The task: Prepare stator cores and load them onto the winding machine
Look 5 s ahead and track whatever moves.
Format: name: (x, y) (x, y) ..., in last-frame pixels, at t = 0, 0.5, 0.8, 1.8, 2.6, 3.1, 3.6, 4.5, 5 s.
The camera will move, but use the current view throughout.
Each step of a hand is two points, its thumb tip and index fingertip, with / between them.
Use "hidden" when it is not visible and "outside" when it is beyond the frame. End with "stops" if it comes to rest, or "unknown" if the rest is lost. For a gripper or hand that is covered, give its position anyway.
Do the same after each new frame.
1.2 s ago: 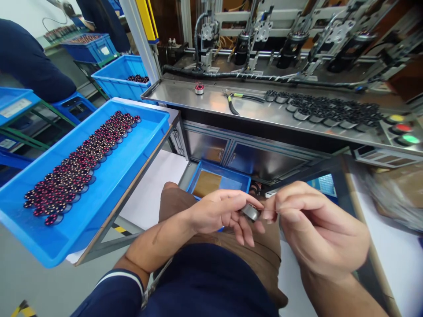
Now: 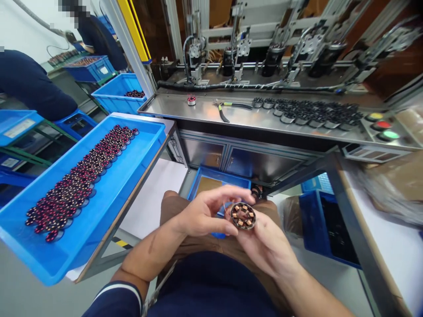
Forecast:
copper-wound stator core: (243, 217) (239, 212) (234, 208) (223, 214) (194, 199) (173, 188) (183, 190) (213, 199) (203, 199)
green and black wire cutters: (224, 107) (224, 107) (224, 107) (224, 107) (224, 107) (224, 110) (226, 135) (234, 232) (234, 234)
left hand: (238, 240)/(244, 192) (246, 233)/(246, 199) (241, 229)/(241, 199) (227, 227)/(234, 209) (199, 215)/(196, 190) (181, 202)/(172, 178) (190, 202)/(186, 180) (218, 213)/(217, 190) (206, 206)/(208, 192)
right hand: (256, 223)/(232, 214) (247, 226)/(252, 208) (253, 216)/(254, 221) (247, 243)/(252, 222) (238, 109)/(245, 100) (220, 117)/(224, 111) unknown

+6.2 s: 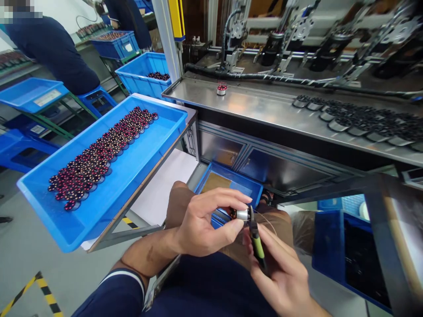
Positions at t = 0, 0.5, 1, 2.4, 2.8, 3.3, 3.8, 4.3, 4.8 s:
copper-wound stator core: (241, 214) (243, 213) (247, 216) (231, 202) (172, 184) (109, 167) hidden hidden hidden
green and black wire cutters: (256, 240) (270, 240) (270, 256) (269, 230) (264, 179) (259, 132) (256, 100) stops
left hand: (243, 224)/(251, 213) (247, 228)/(252, 201) (244, 225)/(252, 212) (233, 213)/(236, 196) (173, 196)/(166, 169) (114, 162)/(112, 160) (120, 152)/(112, 145) (218, 83)/(214, 80) (238, 99)/(233, 76)
right hand: (254, 254)/(252, 224) (269, 257)/(263, 223) (279, 305)/(258, 248) (271, 262)/(257, 222) unknown

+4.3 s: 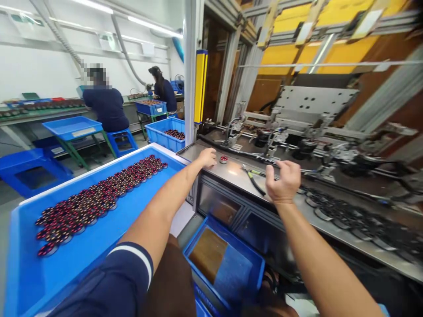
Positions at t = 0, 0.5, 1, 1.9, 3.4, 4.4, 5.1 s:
red-wound stator core: (223, 159) (227, 173) (238, 290) (248, 304) outside outside outside
left hand: (222, 156)/(219, 153) (236, 180)/(233, 163) outside/(247, 294) outside/(255, 305) outside outside outside
right hand: (269, 167)/(274, 163) (273, 160)/(278, 161) outside outside outside outside outside

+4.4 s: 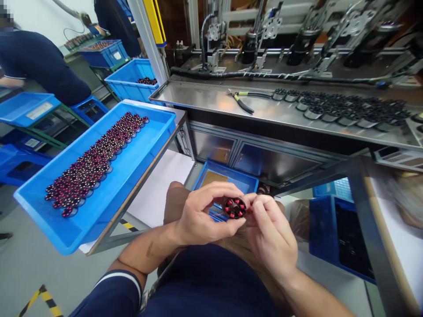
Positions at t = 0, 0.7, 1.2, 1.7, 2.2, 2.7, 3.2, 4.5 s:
red-wound stator core: (235, 208) (232, 205) (237, 212) (234, 213) (235, 217) (240, 221) (240, 213) (245, 210)
left hand: (247, 224)/(244, 198) (245, 221)/(242, 195) (246, 229)/(248, 202) (242, 234)/(246, 205) (246, 241)/(248, 207) (252, 250)/(255, 219) (257, 243)/(244, 205) (237, 213)/(239, 204)
right hand: (258, 202)/(251, 212) (247, 219)/(250, 207) (254, 214)/(253, 218) (253, 219)/(252, 215) (251, 231)/(261, 218) (250, 234)/(246, 241) (256, 221)/(254, 221) (261, 216)/(256, 218)

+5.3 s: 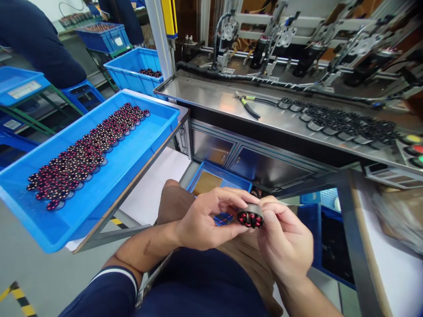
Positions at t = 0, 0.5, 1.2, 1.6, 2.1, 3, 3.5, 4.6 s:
red-wound stator core: (251, 217) (253, 217) (260, 215) (264, 220) (262, 232) (262, 211) (264, 207) (262, 214)
left hand: (249, 235)/(246, 209) (255, 221)/(254, 214) (263, 248)/(248, 206) (259, 218)/(270, 237) (252, 200)/(265, 207) (264, 219)/(275, 215) (269, 228)/(256, 203) (274, 250)/(265, 200)
right hand: (263, 210)/(258, 221) (267, 228)/(275, 223) (278, 221)/(279, 223) (285, 227)/(282, 230) (292, 230)/(290, 238) (293, 218)/(295, 223) (296, 214)/(296, 227) (256, 223)/(274, 206)

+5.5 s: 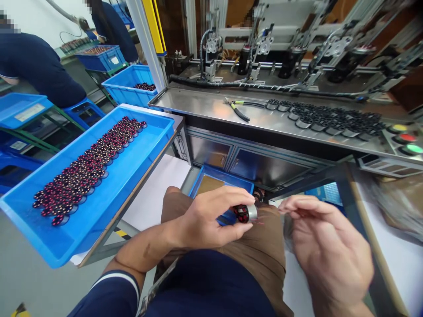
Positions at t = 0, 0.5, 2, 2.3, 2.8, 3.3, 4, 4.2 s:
red-wound stator core: (245, 212) (242, 215) (192, 187) (173, 180) (174, 173) (177, 178) (210, 193) (213, 196)
green and black wire cutters: (237, 106) (237, 106) (237, 106) (233, 105) (234, 109) (239, 171) (239, 230) (238, 231)
left hand: (251, 226)/(259, 204) (242, 226)/(259, 202) (197, 202)/(195, 179) (179, 190)/(174, 170) (180, 180)/(181, 166) (182, 187)/(183, 170) (218, 206)/(214, 182) (220, 209)/(216, 185)
right hand: (307, 218)/(296, 209) (258, 226)/(262, 226) (237, 130)/(239, 119) (224, 112)/(234, 99) (226, 114)/(235, 110) (238, 185)/(224, 185) (236, 250)/(234, 217) (236, 251)/(235, 216)

